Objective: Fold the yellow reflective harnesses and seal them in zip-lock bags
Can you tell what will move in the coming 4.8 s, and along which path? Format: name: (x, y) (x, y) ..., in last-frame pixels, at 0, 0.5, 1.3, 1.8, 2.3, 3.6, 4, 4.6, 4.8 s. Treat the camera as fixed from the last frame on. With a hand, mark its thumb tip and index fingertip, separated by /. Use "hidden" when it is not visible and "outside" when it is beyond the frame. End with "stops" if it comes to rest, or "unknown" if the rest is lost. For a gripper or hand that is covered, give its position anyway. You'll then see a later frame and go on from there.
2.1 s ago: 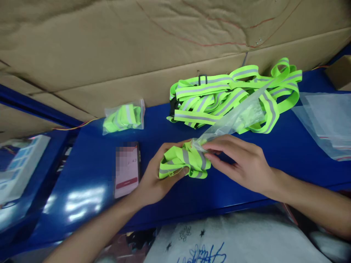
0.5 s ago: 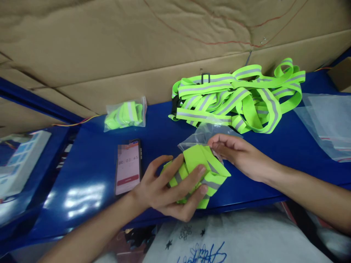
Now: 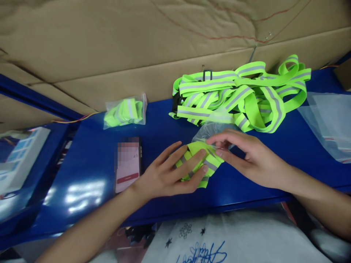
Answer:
folded yellow reflective harness: (201, 162) (180, 157) (204, 188) (200, 179) (191, 157) (177, 141) (180, 148) (175, 137) (182, 142)
clear zip-lock bag: (213, 131) (238, 71) (185, 121) (192, 123) (206, 104) (202, 108) (207, 111) (186, 102) (197, 108)
left hand: (193, 176)/(204, 173) (170, 168)/(166, 139) (200, 210)/(212, 175) (176, 189)/(206, 167) (189, 169)/(190, 146) (174, 149)/(171, 134) (176, 153)/(182, 140) (177, 145)/(167, 135) (183, 150)/(174, 138)
right hand: (216, 152)/(206, 145) (255, 119)/(245, 107) (209, 153)/(198, 132) (216, 149)/(203, 144) (220, 146)/(207, 141) (207, 148)/(208, 145) (210, 151)/(208, 153) (205, 157)/(204, 162) (213, 146)/(211, 140)

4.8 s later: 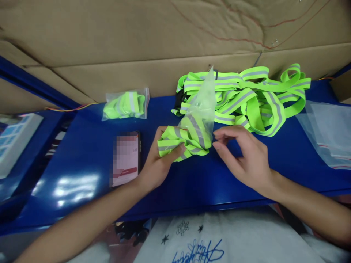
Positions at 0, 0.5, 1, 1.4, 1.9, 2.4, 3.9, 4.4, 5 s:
folded yellow reflective harness: (185, 139) (183, 140) (184, 138) (183, 136) (187, 137) (198, 145) (200, 139) (201, 141) (193, 157)
clear zip-lock bag: (203, 106) (206, 107) (204, 106) (213, 108) (212, 112) (219, 136) (205, 133) (204, 148) (199, 170)
left hand: (187, 147)/(177, 135) (185, 148)/(176, 135) (186, 148)/(176, 135) (183, 146)/(173, 133) (189, 150)/(178, 132) (186, 158)/(194, 148) (193, 158)/(189, 134) (195, 177)/(204, 176) (187, 173)/(192, 148)
right hand: (217, 145)/(216, 138) (215, 151)/(212, 146) (216, 150)/(213, 148) (211, 155)/(211, 159) (198, 159)/(209, 157) (199, 164)/(208, 175) (207, 152)/(215, 147) (213, 156)/(214, 158) (231, 200)/(210, 152)

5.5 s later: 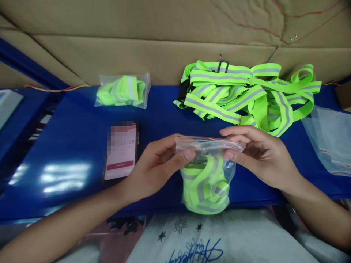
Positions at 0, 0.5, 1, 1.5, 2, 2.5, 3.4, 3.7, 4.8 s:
folded yellow reflective harness: (206, 183) (205, 179) (205, 185) (204, 187) (210, 183) (213, 190) (209, 198) (209, 193) (216, 188)
clear zip-lock bag: (208, 174) (206, 170) (203, 177) (203, 180) (211, 175) (212, 184) (209, 192) (209, 188) (216, 183)
left hand: (198, 151)/(205, 147) (189, 135)/(193, 142) (194, 145)/(195, 144) (197, 150)/(193, 157) (194, 143)/(198, 148) (202, 159)/(201, 155) (201, 161)/(201, 161) (199, 151)/(204, 149) (192, 149)/(198, 136)
right hand: (225, 154)/(221, 135) (230, 145)/(229, 145) (226, 147)/(225, 145) (218, 152)/(217, 150) (222, 147)/(223, 144) (216, 152)/(216, 154) (203, 162)/(203, 161) (219, 158)/(211, 157) (241, 153)/(230, 153)

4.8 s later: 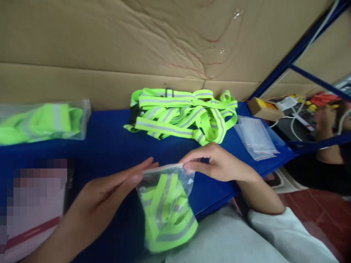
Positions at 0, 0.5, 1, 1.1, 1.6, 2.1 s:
folded yellow reflective harness: (167, 212) (301, 136) (190, 159) (144, 149) outside (22, 114)
clear zip-lock bag: (167, 206) (313, 124) (182, 158) (133, 143) outside (35, 113)
right hand: (186, 168)/(180, 170) (342, 115)/(339, 110) (175, 110)/(173, 114) (149, 93)/(153, 101) (28, 88)/(40, 91) (68, 146)/(71, 137)

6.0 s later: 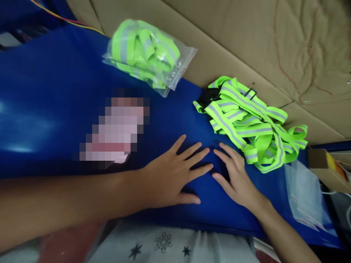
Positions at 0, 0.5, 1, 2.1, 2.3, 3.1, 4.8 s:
left hand: (200, 203)/(215, 169) (203, 209)/(225, 168) (203, 187)/(215, 160) (199, 193)/(214, 161) (197, 194)/(214, 161) (201, 191)/(212, 162) (200, 184)/(212, 162)
right hand: (214, 173)/(213, 153) (212, 177)/(212, 153) (233, 162)/(225, 151) (224, 181)/(217, 156) (220, 197)/(217, 154) (262, 180)/(261, 172) (253, 154)/(250, 145)

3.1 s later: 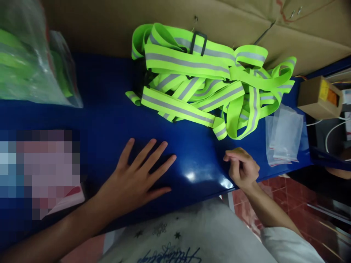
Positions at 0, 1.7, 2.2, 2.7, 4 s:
right hand: (230, 156)/(226, 151) (223, 127)/(218, 118) (250, 127)/(243, 123) (239, 121)/(240, 104) (197, 116)/(192, 87)

